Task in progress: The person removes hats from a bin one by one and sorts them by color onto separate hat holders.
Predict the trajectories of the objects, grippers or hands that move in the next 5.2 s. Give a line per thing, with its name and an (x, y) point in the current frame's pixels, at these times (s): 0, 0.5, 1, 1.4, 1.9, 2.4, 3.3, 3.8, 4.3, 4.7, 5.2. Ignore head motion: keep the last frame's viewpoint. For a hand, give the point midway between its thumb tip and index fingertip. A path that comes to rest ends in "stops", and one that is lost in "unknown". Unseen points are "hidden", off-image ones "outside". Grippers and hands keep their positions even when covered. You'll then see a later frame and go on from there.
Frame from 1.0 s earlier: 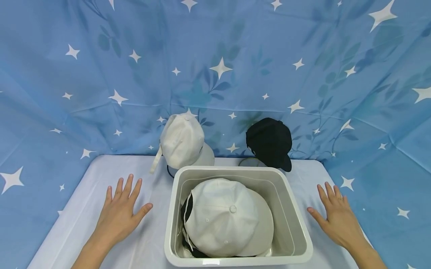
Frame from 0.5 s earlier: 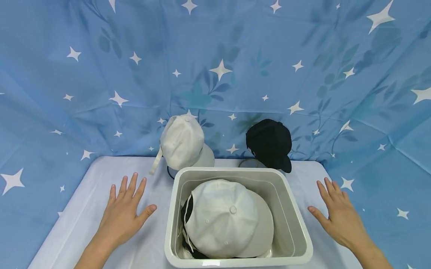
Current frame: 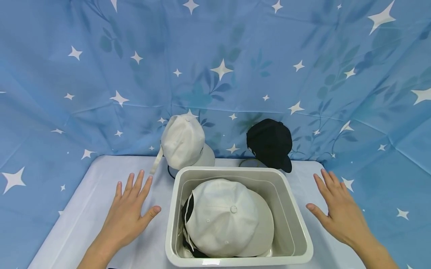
left hand: (158, 192) (166, 196) (173, 203) (180, 206) stops
right hand: (314, 189) (304, 189) (294, 189) (280, 188) (262, 194) (248, 206) (242, 209) (243, 211) (245, 208) (248, 202) (251, 199)

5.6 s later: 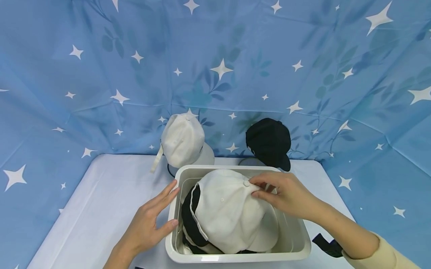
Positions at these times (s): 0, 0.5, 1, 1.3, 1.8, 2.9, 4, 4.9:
white baseball cap: (234, 210) (237, 206) (240, 195) (239, 190) (233, 177) (221, 142) (199, 123) (187, 126)
right hand: (255, 193) (258, 186) (259, 175) (259, 168) (253, 154) (243, 118) (217, 97) (200, 101)

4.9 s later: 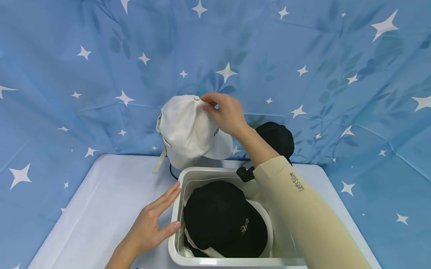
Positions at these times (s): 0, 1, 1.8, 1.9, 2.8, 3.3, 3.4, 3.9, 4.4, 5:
white baseball cap: (193, 128) (189, 140) stops
right hand: (205, 103) (197, 116) (201, 117) (202, 115) (217, 122) (225, 138) (227, 141) (235, 160) (241, 182) (242, 198)

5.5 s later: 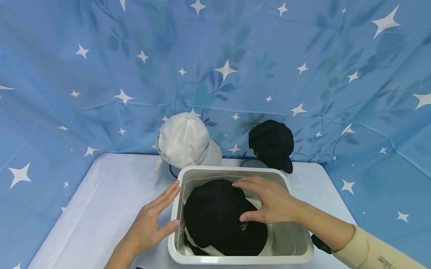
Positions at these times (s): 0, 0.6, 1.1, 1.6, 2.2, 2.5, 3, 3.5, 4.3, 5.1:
black baseball cap with gold logo: (224, 218) (224, 218) (224, 218) (225, 218) (225, 217) (227, 217) (230, 213) (234, 207) (242, 193) (260, 169)
right hand: (239, 202) (234, 206) (234, 207) (234, 208) (238, 206) (239, 205) (243, 198) (249, 190) (260, 178) (285, 152)

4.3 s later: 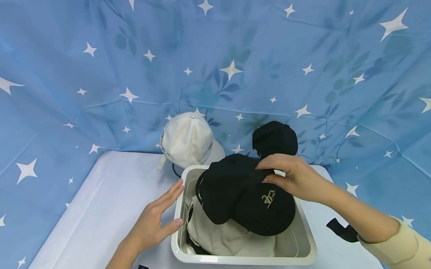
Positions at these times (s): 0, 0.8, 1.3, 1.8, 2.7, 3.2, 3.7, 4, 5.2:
black baseball cap with gold logo: (246, 193) (265, 169) (284, 149) (297, 138) (292, 139) (286, 141) (281, 143) (280, 144) (278, 148)
right hand: (265, 179) (290, 153) (317, 131) (327, 118) (319, 118) (311, 119) (304, 122) (303, 122) (302, 130)

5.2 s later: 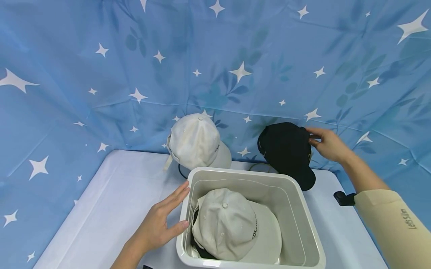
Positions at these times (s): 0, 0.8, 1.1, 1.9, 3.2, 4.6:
right hand: (312, 134) (315, 129) (317, 126) (308, 137) (275, 175) (249, 204)

